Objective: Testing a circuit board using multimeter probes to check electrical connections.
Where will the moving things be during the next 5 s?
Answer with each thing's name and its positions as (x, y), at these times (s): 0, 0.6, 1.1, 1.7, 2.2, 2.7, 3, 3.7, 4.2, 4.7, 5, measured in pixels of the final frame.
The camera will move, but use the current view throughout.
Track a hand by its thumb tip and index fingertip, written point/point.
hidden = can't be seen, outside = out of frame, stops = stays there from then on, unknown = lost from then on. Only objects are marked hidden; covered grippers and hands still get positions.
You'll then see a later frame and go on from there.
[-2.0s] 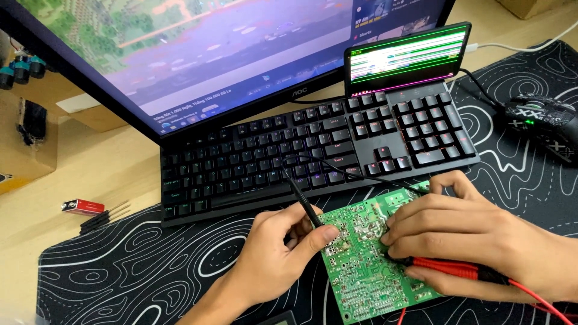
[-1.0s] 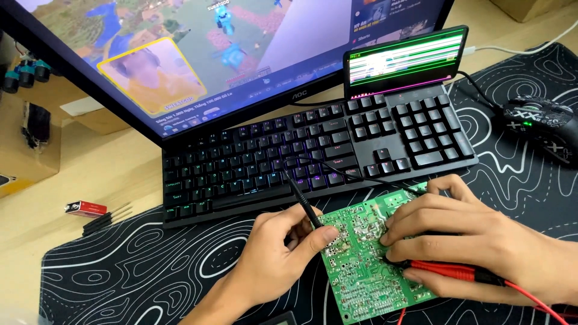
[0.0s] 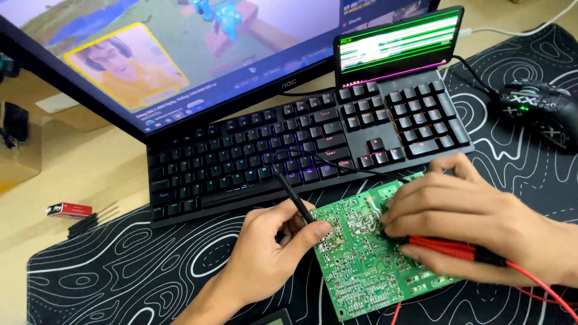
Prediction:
red multimeter probe: (444, 247) (439, 232) (439, 224) (436, 222) stops
left hand: (327, 227)/(320, 227) (329, 230)/(320, 236) (329, 227)/(319, 229) (328, 228)/(313, 238) (329, 228)/(319, 232) (330, 230)/(313, 239) (329, 229)/(317, 237) (329, 228)/(316, 236) (329, 227)/(315, 238) (329, 228)/(319, 235) (329, 228)/(319, 234)
right hand: (405, 254)/(385, 240) (403, 241)/(386, 224) (402, 232)/(383, 216) stops

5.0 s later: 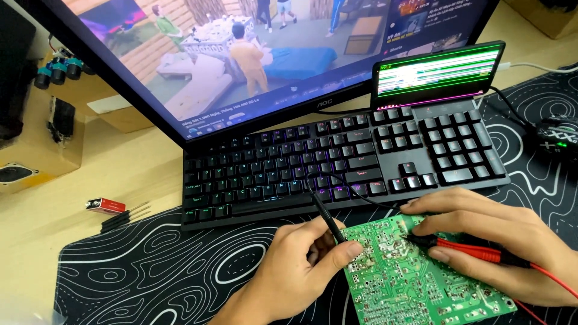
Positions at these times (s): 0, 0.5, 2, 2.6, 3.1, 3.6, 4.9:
red multimeter probe: (471, 251) (472, 248) (464, 241) stops
right hand: (436, 257)/(412, 237) (437, 254)/(412, 236) (430, 250)/(406, 222) stops

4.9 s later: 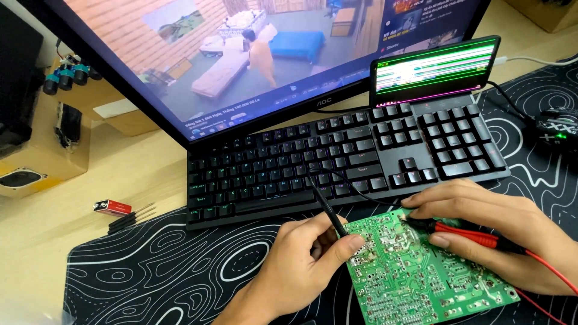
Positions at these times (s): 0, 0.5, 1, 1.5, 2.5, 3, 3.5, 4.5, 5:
left hand: (361, 241)/(346, 252) (360, 241)/(348, 249) (360, 240)/(345, 251) (360, 241)/(345, 250) (360, 240)/(345, 250) (359, 241)/(347, 250) (355, 236)/(348, 240) (360, 243)/(348, 225) (351, 239)/(351, 225)

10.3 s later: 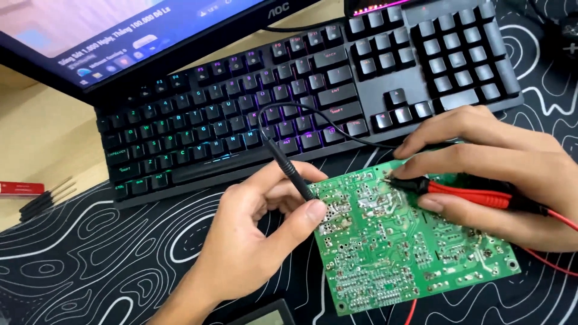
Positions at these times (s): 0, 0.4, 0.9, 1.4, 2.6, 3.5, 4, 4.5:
left hand: (320, 206)/(325, 184) (320, 207)/(325, 185) (322, 206)/(329, 185) (320, 200)/(326, 183) (309, 193)/(324, 196) (310, 192)/(320, 200) (310, 195)/(320, 203) (314, 197)/(321, 205)

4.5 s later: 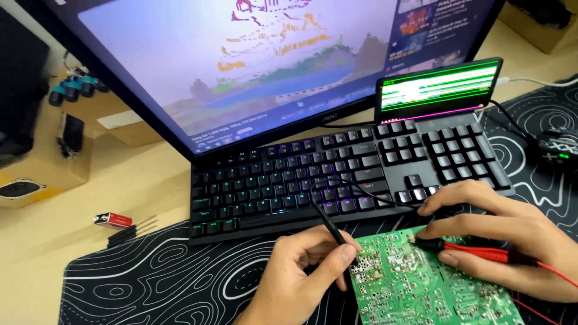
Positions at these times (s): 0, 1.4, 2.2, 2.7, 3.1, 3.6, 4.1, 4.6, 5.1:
red multimeter probe: (477, 252) (476, 252) (475, 251) (477, 249) (479, 258) (474, 264) (478, 251) (477, 256) (473, 256)
right hand: (446, 255)/(420, 240) (443, 261)/(416, 241) (444, 260)/(415, 242) (445, 257)/(418, 239) (444, 265)/(419, 243) (445, 269)/(415, 247) (448, 255)/(416, 241) (445, 262)/(415, 242) (443, 263)/(415, 243)

